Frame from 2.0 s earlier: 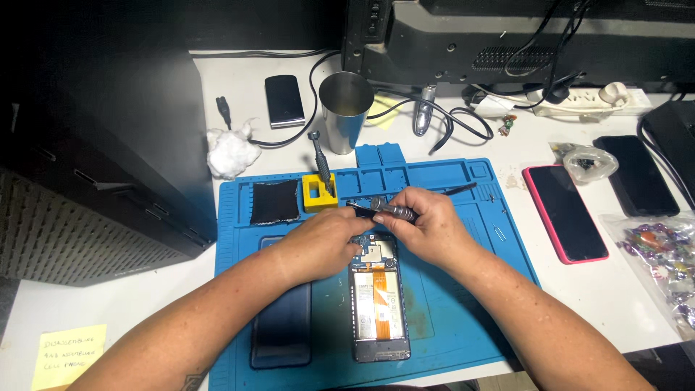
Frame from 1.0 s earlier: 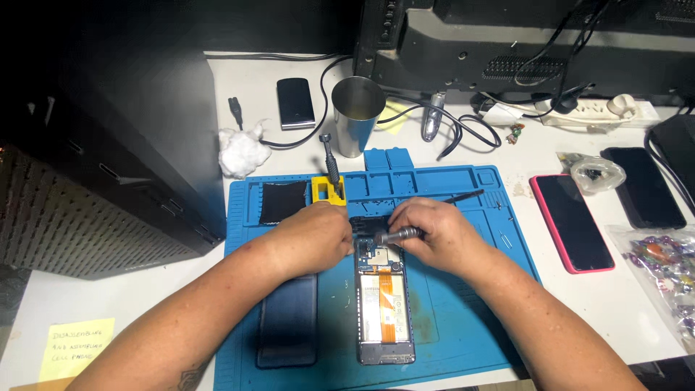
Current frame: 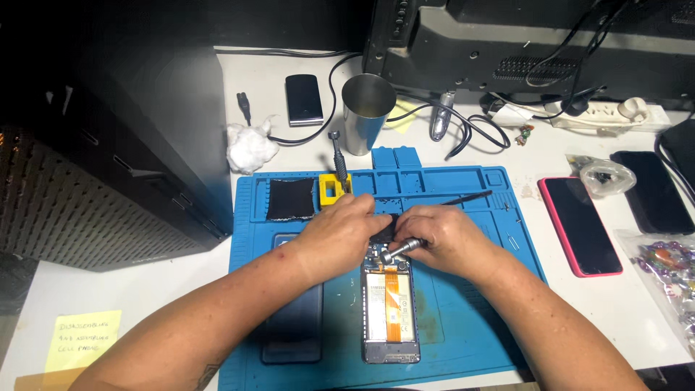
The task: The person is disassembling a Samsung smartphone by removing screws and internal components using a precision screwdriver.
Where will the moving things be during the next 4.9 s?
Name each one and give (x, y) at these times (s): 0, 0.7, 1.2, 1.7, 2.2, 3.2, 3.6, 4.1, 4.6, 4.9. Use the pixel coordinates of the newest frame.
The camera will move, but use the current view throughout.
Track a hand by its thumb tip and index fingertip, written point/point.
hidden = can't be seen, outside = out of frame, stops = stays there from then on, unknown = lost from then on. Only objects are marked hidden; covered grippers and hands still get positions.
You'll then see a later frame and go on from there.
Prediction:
silver precision screwdriver: (404, 249) (421, 223) (429, 199) (399, 226) (355, 289) (434, 230) (440, 211) (419, 205) (419, 205) (440, 199)
opened smartphone with exposed battery: (389, 303) (389, 303) (389, 303) (389, 303) (389, 303) (387, 283) (387, 274) (388, 273) (384, 272) (387, 285)
black plastic motherboard cover: (384, 229) (386, 220) (389, 209) (369, 243) (323, 277) (338, 283) stops
left hand: (366, 228)/(384, 223) (366, 207)/(380, 199) (348, 206)/(349, 198) (313, 291)/(307, 301) (308, 281)/(306, 286) (391, 352)/(373, 331) (386, 346)/(375, 325) (384, 344)/(377, 326) (384, 315)/(398, 301) (364, 313)/(378, 297)
right hand: (391, 247)/(401, 246) (404, 225)/(410, 221) (408, 216)/(413, 210) (390, 239)/(382, 235) (354, 299)/(334, 283) (417, 245)/(409, 235) (428, 224)/(417, 219) (408, 220)/(417, 233) (409, 219)/(427, 235) (427, 209)/(415, 205)

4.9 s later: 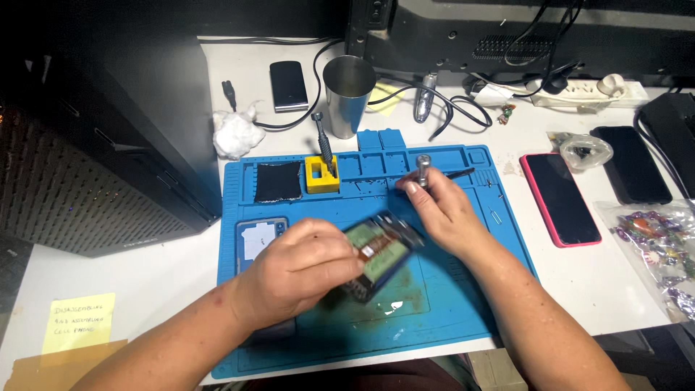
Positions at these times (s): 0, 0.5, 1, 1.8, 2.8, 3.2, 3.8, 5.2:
silver precision screwdriver: (422, 176) (390, 255) (410, 216) (395, 237) (396, 207) (385, 212) (380, 214) (355, 203)
opened smartphone with exposed battery: (369, 255) (399, 302) (382, 258) (381, 275) stops
left hand: (347, 281)/(360, 265) (365, 295)/(376, 286) (334, 228)/(351, 208) (345, 245)/(365, 198) (362, 290)/(355, 264) (360, 288)/(351, 266) (361, 290)/(351, 266) (362, 215)/(356, 207)
right hand: (410, 186)/(399, 184) (385, 283)/(380, 276) (383, 238)/(395, 248) (387, 244)/(402, 258) (387, 216)/(379, 205) (374, 223)/(369, 210) (370, 225)/(366, 213) (347, 230)/(362, 212)

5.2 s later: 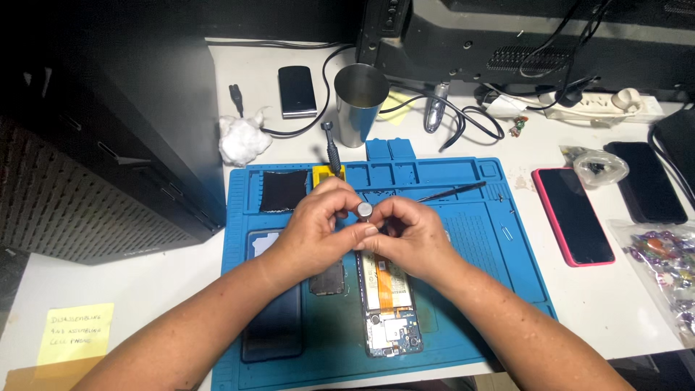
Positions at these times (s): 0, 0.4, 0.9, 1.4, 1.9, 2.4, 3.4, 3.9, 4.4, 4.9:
silver precision screwdriver: (365, 215) (364, 218) (369, 220) (364, 222) (372, 219) (390, 223) (389, 220) stops
left hand: (372, 229)/(366, 219) (374, 233)/(372, 226) (382, 232)/(365, 222) (384, 234)/(359, 226) (379, 234)/(365, 223) (374, 230)/(373, 227) (352, 241)/(351, 244) (352, 241)/(352, 246) (362, 236)/(366, 234) (364, 239)/(368, 238)
right hand: (355, 242)/(371, 223) (363, 238)/(366, 230) (361, 242)/(367, 230) (358, 246)/(368, 230) (362, 241)/(369, 228) (360, 236)/(364, 226) (378, 237)/(375, 225) (376, 243)/(372, 227) (369, 237)/(365, 222) (367, 235)/(365, 224)

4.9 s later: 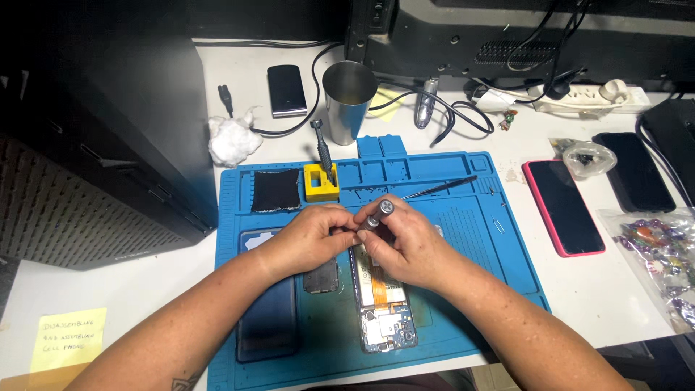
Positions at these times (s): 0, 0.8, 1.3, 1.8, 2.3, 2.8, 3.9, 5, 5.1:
silver precision screwdriver: (376, 218) (375, 217) (371, 218) (366, 220) (375, 223) (375, 218) (389, 207) (407, 190) (407, 190)
left hand: (356, 236)/(361, 235) (355, 235)/(362, 236) (358, 237)/(363, 233) (361, 240)/(368, 232) (366, 248)/(369, 228) (359, 240)/(359, 226) (352, 236)/(350, 237) (348, 239)/(347, 242) (347, 238)/(346, 241)
right hand: (359, 232)/(356, 221) (359, 230)/(356, 219) (355, 231)/(351, 218) (353, 232)/(354, 223) (355, 236)/(350, 214) (359, 230)/(354, 206) (372, 219)/(375, 203) (390, 202)/(395, 185) (389, 202)/(394, 186)

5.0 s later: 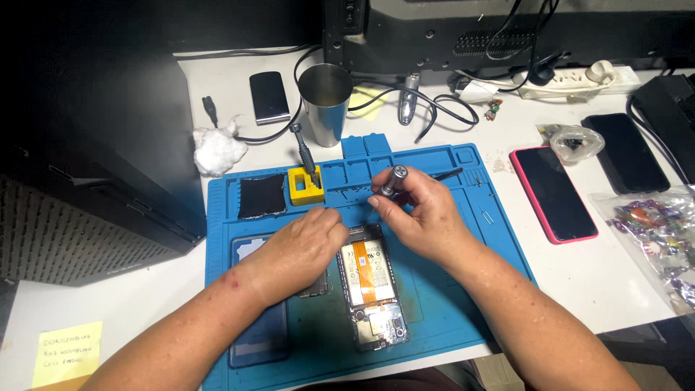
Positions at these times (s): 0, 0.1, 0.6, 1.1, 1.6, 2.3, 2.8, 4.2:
silver precision screwdriver: (390, 187) (390, 187) (403, 173) (416, 168) (399, 182) (357, 206) (353, 211) (334, 205)
left hand: (337, 239)/(337, 242) (336, 239)/(336, 241) (387, 242)/(387, 246) (414, 238)/(416, 238) (337, 226)/(340, 226) (332, 253)/(332, 233) (332, 255)/(332, 233) (341, 212)/(338, 208)
right hand: (374, 200)/(378, 183) (373, 200)/(377, 183) (385, 185)/(389, 169) (398, 178)/(403, 163) (384, 197)/(386, 179) (343, 219)/(344, 203) (335, 227)/(337, 209) (323, 230)/(334, 213)

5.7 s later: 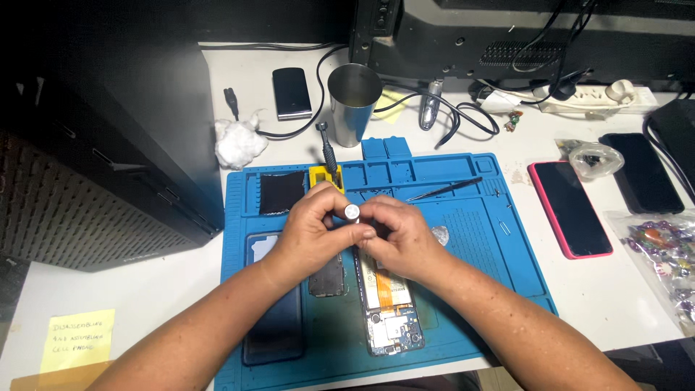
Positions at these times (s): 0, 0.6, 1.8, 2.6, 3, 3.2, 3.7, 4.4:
silver precision screwdriver: (352, 215) (382, 231) (350, 208) (355, 212) (354, 212) (372, 198) (393, 189) (393, 190)
left hand: (372, 231)/(352, 220) (371, 232)/(381, 200) (369, 221)/(362, 209) (367, 223)/(351, 215) (365, 223)/(349, 217) (361, 216)/(355, 200) (349, 237)/(352, 233) (356, 236)/(357, 242)
right hand: (350, 232)/(353, 223) (346, 232)/(347, 222) (352, 227)/(352, 222) (351, 232)/(358, 218) (356, 236)/(351, 219) (366, 218)/(363, 215) (378, 204)/(380, 200) (377, 204)/(381, 203)

